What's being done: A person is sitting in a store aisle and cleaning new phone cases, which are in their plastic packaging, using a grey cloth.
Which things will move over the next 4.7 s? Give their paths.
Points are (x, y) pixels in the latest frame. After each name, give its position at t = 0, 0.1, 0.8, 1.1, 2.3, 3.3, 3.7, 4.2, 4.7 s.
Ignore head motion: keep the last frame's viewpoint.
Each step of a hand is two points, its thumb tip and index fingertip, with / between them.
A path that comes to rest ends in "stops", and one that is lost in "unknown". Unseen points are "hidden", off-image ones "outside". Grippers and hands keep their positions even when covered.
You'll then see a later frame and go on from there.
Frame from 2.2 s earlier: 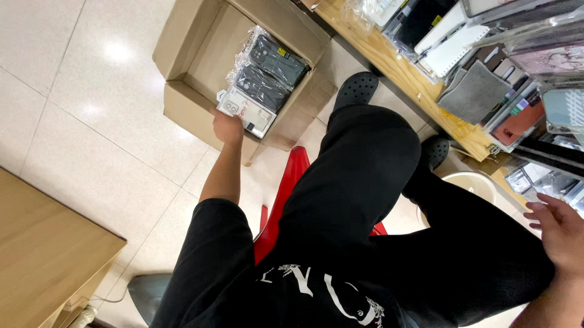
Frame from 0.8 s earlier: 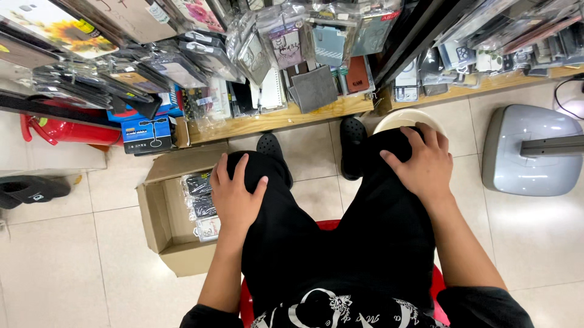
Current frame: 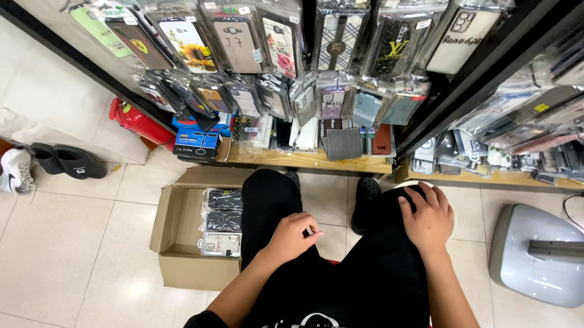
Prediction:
stack of packaged phone cases: hidden hidden hidden hidden outside (338, 149) (306, 136) (324, 137) (303, 133)
left hand: (320, 233)/(315, 233) (325, 222)/(311, 227) (350, 162)/(350, 154) (349, 164)/(348, 152) (344, 158)/(342, 151) (329, 154)/(317, 126) (282, 132)/(296, 127) (327, 160)/(318, 138) (289, 128)/(297, 131)
right hand: (401, 198)/(406, 190) (394, 201)/(402, 191) outside outside (388, 14)/outside (336, 164)/(352, 132) (345, 155)/(350, 132) (373, 137)/(349, 141) (338, 159)/(334, 156)

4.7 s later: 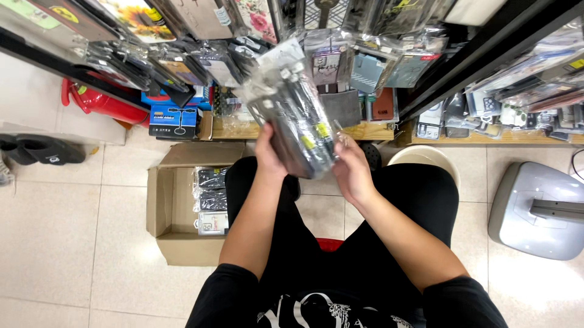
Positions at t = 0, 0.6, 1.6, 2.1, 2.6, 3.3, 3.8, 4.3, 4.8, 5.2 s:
stack of packaged phone cases: (292, 114) (306, 118) (323, 126) (318, 126) (309, 129) (320, 153) (321, 156) (331, 157) stops
left hand: (274, 112)/(285, 113) (276, 118)/(298, 112) (284, 130)/(310, 126) (283, 127)/(306, 126) (295, 118)/(315, 116) (331, 137)/(315, 138) (328, 138)/(305, 144) (332, 150)/(309, 158) stops
right hand: (336, 143)/(331, 137) (346, 149)/(345, 137) (343, 159)/(330, 145) (343, 159)/(324, 152) (345, 166)/(331, 144) (323, 152)/(332, 146) (323, 150)/(323, 151) (346, 128)/(344, 134) (345, 127)/(344, 130) (350, 115)/(350, 117)

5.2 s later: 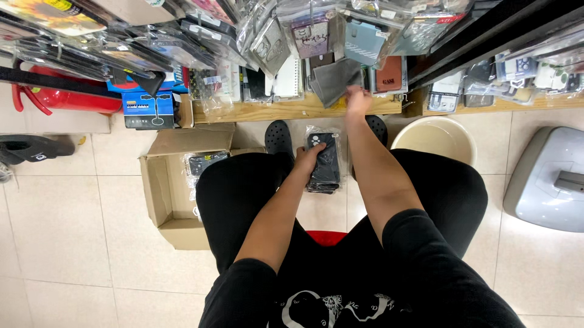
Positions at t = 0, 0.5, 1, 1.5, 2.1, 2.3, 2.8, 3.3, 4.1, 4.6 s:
grey cleaning cloth: (335, 80) (392, 79) (395, 79) (395, 79) (395, 79) (395, 79) (395, 79) (397, 76) (392, 80) (391, 120)
stack of packaged phone cases: (323, 160) (328, 157) (318, 119) (323, 79) (326, 74) stops
black phone case in plastic sleeve: hidden hidden hidden hidden (347, 83) (348, 104) (341, 126) (314, 105) (311, 104) (261, 207)
left hand: (328, 141)/(305, 148) (337, 137)/(314, 143) (325, 103)/(300, 102) (391, 187)/(395, 155) (390, 175)/(399, 146) (392, 156)/(394, 132) (338, 126)/(328, 112) (300, 105)/(298, 104) (300, 105)/(297, 106) (253, 198)/(224, 176)
right hand: (352, 88)/(353, 91) (389, 96)/(384, 97) (315, 126)/(326, 111) (331, 72)/(348, 66) (350, 89)/(368, 83) (348, 109)/(359, 104) (345, 137)/(351, 123) (393, 93)/(397, 93) (401, 109)/(410, 99) (426, 146)/(426, 138)

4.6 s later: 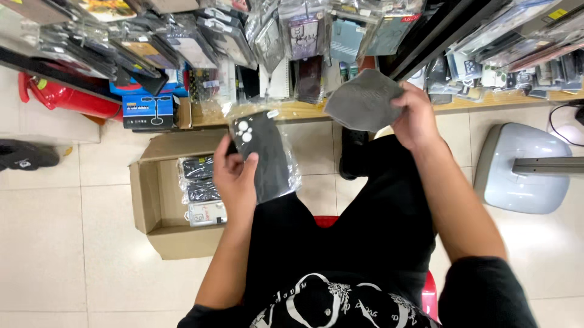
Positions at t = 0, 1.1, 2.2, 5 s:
grey cleaning cloth: (365, 101) (307, 181) (304, 162) (347, 78)
black phone case in plastic sleeve: (263, 155) (256, 301) stops
left hand: (254, 155)/(227, 137) (290, 179)/(297, 186) (245, 169)/(248, 192) (154, 139)/(150, 139)
right hand: (394, 103)/(393, 98) (346, 195)/(343, 163) (364, 170)/(356, 156) (537, 36)/outside

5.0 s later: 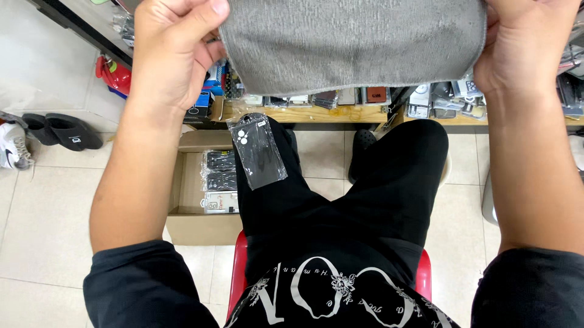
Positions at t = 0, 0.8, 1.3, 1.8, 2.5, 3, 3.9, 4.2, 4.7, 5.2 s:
grey cleaning cloth: (351, 44) (342, 108) (334, 137) (330, 134) (327, 146) (339, 140) (328, 154) (348, 155) (377, 130) (341, 82)
black phone case in plastic sleeve: (258, 152) (258, 152) (258, 152) (258, 152) (258, 152) (258, 152) (258, 152) (256, 149) (306, 106) (337, 56)
left hand: (226, 7)/(224, 7) (302, 86)/(299, 82) (341, 123)/(334, 109) (331, 135)/(332, 122) (308, 125)/(308, 119) (308, 145)/(311, 128) (305, 134)/(298, 131) (250, 165)/(231, 156) (296, 134)/(292, 112) (304, 94)/(327, 87)
right hand: outside (386, 81)/(403, 82) (336, 134)/(351, 111) (340, 140)/(362, 99) (344, 146)/(345, 138) (363, 122)/(365, 111) (360, 141)/(332, 142) (370, 143)/(350, 143) (389, 149)/(382, 133) (315, 115)/(317, 85)

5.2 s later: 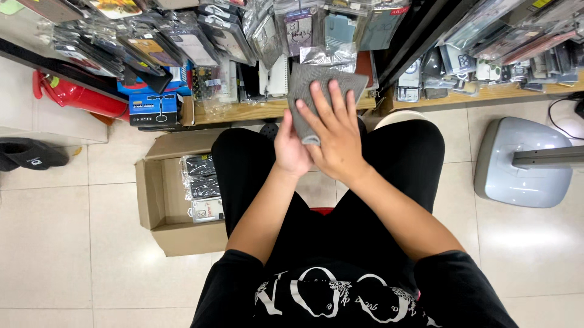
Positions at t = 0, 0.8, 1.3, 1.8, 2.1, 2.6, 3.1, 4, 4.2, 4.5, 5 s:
grey cleaning cloth: (324, 96) (359, 91) (295, 100) (312, 115) (347, 74) (308, 85) (326, 98) (292, 107) (304, 129) (328, 100) (333, 96)
black phone case in plastic sleeve: (318, 91) (289, 89) (290, 85) (261, 77) (291, 83) (286, 86) (277, 61) (276, 64) (251, 65) (267, 62) (275, 67)
left hand: (282, 107)/(307, 97) (283, 106)/(273, 73) (264, 110)/(275, 87) (262, 101)/(245, 73) (286, 109)/(275, 79) (281, 108)/(273, 79) (269, 80)/(252, 53) (255, 83)/(257, 63) (251, 83)/(242, 66) (280, 88)/(274, 77) (289, 89)/(288, 80)
right hand: (297, 137)/(296, 102) (369, 99)/(362, 90) (283, 139)/(273, 111) (324, 120)/(319, 129) (361, 85)/(349, 80) (306, 117)/(304, 88) (342, 97)/(332, 94) (285, 142)/(272, 119) (313, 123)/(304, 124) (345, 90)/(330, 91) (332, 93)/(319, 95)

